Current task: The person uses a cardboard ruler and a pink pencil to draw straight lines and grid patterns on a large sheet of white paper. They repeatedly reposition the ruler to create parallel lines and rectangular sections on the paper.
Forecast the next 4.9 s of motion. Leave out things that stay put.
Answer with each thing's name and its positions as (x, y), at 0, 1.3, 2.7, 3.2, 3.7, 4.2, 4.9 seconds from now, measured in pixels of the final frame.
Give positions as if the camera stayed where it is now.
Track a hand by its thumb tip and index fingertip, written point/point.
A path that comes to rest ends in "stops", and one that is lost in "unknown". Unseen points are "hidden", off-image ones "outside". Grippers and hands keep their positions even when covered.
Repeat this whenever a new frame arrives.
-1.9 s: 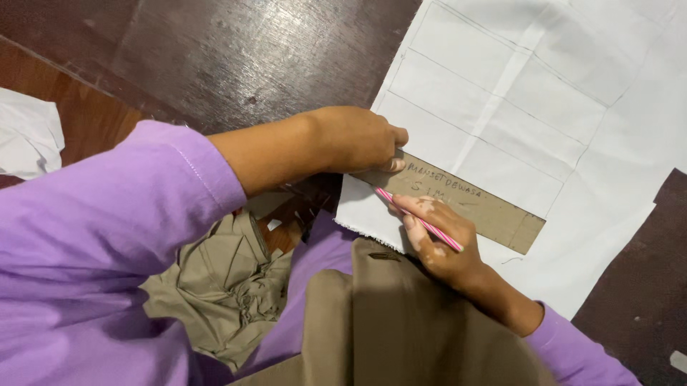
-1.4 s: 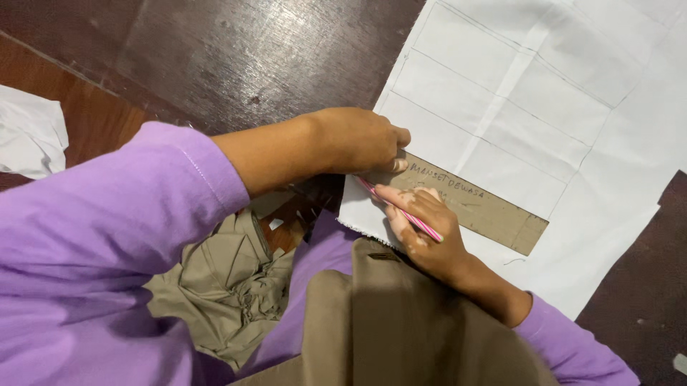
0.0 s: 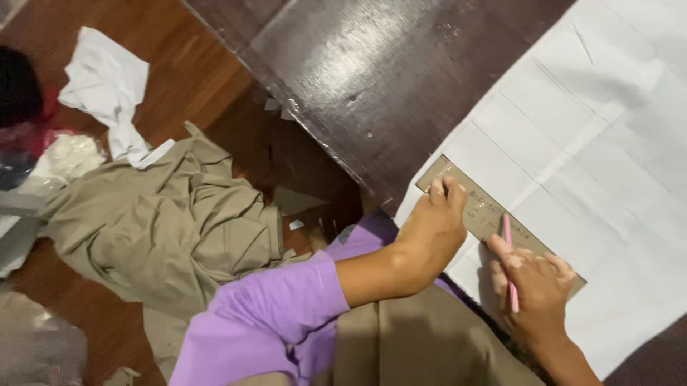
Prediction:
brown cardboard ruler: (492, 223) (497, 247) (474, 246) (560, 245) stops
pink striped pencil: (510, 263) (458, 162) (535, 325) outside outside outside outside
large white sheet with drawn lines: (585, 150) (585, 150) (585, 150) (615, 182) (627, 163) (587, 159) (587, 159)
left hand: (448, 221)/(453, 194) (441, 229)/(447, 212) (487, 155)/(518, 133) (538, 56)/(531, 37) (541, 42)/(537, 32) (538, 48)/(557, 12) (543, 50)/(557, 9)
right hand: (503, 275)/(490, 251) (439, 170)/(431, 173) (500, 334)/(517, 306) (671, 285)/outside outside outside outside

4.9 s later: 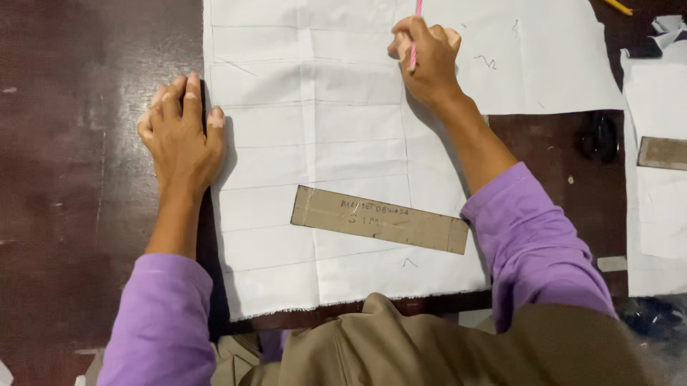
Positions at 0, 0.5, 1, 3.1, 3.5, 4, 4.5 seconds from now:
brown cardboard ruler: (379, 220) (379, 220) (379, 220) (352, 276) (354, 274) (328, 274) (324, 273)
pink striped pencil: (415, 32) (411, 82) (419, 122) (387, 275) (407, 272) (393, 269) (419, 266)
left hand: (215, 120)/(196, 83) (215, 119)/(196, 84) (217, 119)/(198, 86) (213, 155)/(214, 142) (293, 333)/(292, 314) (293, 327)/(283, 302) (291, 325)/(276, 303)
right hand: (408, 43)/(396, 41) (397, 92)/(391, 88) (400, 132)/(396, 126) (371, 303)/(361, 278) (383, 297)/(379, 272) (374, 297)/(368, 270) (394, 289)/(394, 268)

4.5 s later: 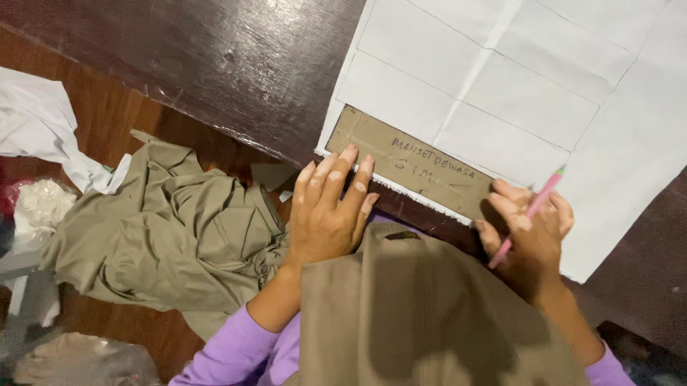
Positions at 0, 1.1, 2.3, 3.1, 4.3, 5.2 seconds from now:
pink striped pencil: (527, 217) (539, 240) stops
right hand: (478, 224)/(493, 205) (499, 240)/(516, 226) (507, 233)/(520, 217) (503, 233)/(515, 218) stops

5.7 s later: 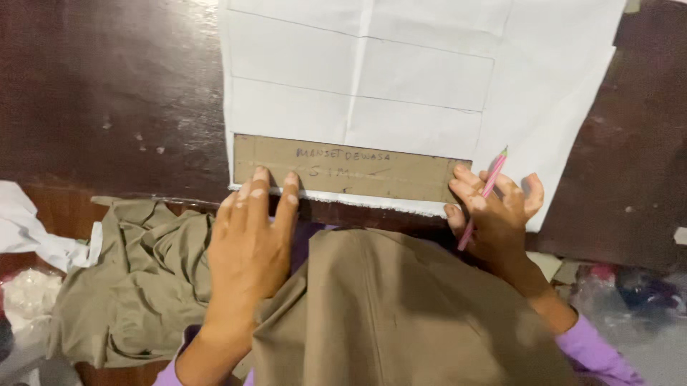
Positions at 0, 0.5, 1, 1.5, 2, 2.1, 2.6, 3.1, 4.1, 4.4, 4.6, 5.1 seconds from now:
brown cardboard ruler: (352, 168) (359, 165) (366, 164) (355, 174) (361, 172) (343, 173) (345, 173) (368, 176) (321, 184) (337, 172) (348, 170) (351, 172)
pink striped pencil: (483, 198) (485, 194) (483, 191) (477, 198) (494, 193) (502, 188) (473, 98) (218, 137) (216, 112) (218, 96) (271, 65) (474, 212)
left hand: (280, 214)/(290, 184) (309, 218)/(328, 180) (328, 204)/(342, 171) (317, 206)/(326, 165) (308, 193)/(307, 153) (309, 193)/(309, 152) (313, 199)/(310, 151) (332, 198)/(318, 173) (281, 186)/(272, 172) (304, 187)/(294, 164) (316, 191)/(316, 148) (283, 179)/(302, 165)
right hand: (453, 208)/(457, 192) (460, 213)/(459, 190) (464, 217)/(458, 191) (483, 218)/(449, 199) (483, 220)/(463, 197) (488, 217)/(467, 196) (493, 115)/(466, 100) (210, 168)/(212, 175) (207, 138)/(215, 146) (207, 120)/(214, 130) (252, 82)/(241, 87) (465, 208)/(447, 211)

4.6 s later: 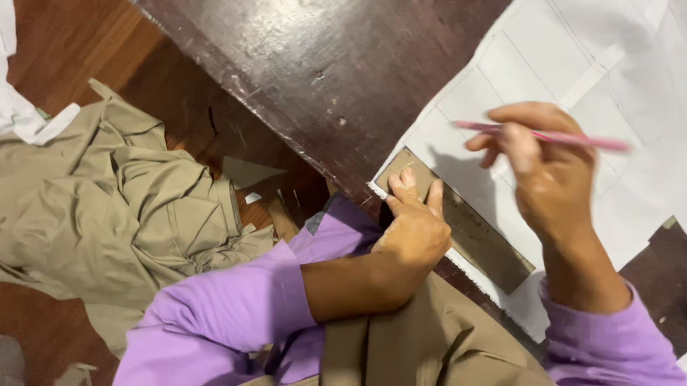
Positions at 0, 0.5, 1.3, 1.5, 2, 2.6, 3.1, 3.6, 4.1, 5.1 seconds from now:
brown cardboard ruler: (459, 221) (461, 224) (450, 210) (451, 207) (456, 207) (461, 205) (461, 206) (459, 205) (460, 204) (444, 196)
pink striped pencil: (540, 135) (532, 305) (524, 298) (552, 322) (572, 324) (572, 322) (564, 323) (559, 332) (553, 351) (498, 308)
left hand: (420, 222)/(437, 188) (415, 200)/(429, 197) (482, 255)/(507, 271) (476, 254)/(499, 268) (480, 253)/(502, 266) (483, 256)/(505, 268) (483, 255)/(505, 268) (481, 255)/(503, 266) (484, 257)/(502, 266) (480, 275)/(493, 267)
right hand: (505, 133)/(489, 130) (527, 298)/(508, 293) (515, 296)/(513, 286) (538, 307)/(536, 289) (562, 308)/(560, 295) (564, 307)/(565, 295) (554, 309)/(560, 299) (550, 316)/(552, 306) (545, 333)/(540, 324) (480, 294)/(479, 281)

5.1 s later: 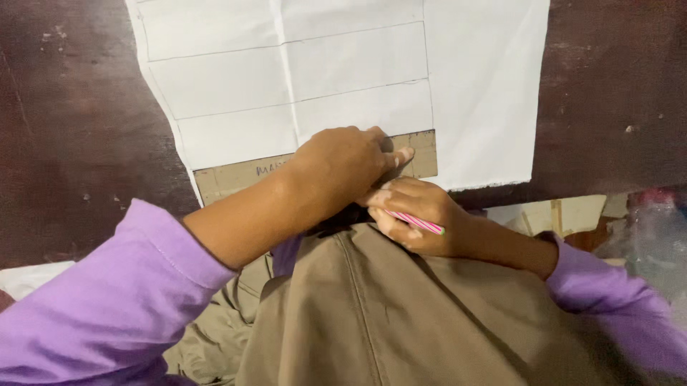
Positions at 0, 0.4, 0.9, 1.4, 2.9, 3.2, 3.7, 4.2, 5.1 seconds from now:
brown cardboard ruler: (279, 169) (287, 167) (326, 171) (327, 168) (331, 168) (327, 170) (309, 174) (364, 130) (548, 21)
pink striped pencil: (406, 218) (464, 194) (458, 192) (413, 209) (275, 236) (278, 232) (381, 170) (472, 103) (573, 41)
left hand: (376, 197)/(395, 172) (358, 176)/(398, 169) (240, 190)/(299, 173) (245, 192)/(308, 177) (266, 191)/(300, 190) (265, 194)/(298, 192) (231, 192)/(278, 174) (175, 128)/(139, 81) (280, 169)/(248, 118)
right hand: (377, 222)/(367, 211) (443, 196)/(434, 173) (449, 193)/(430, 181) (398, 209)/(376, 204) (242, 244)/(242, 239) (248, 242)/(250, 237) (364, 188)/(346, 172) (441, 137)/(447, 96) (525, 75)/(554, 23)

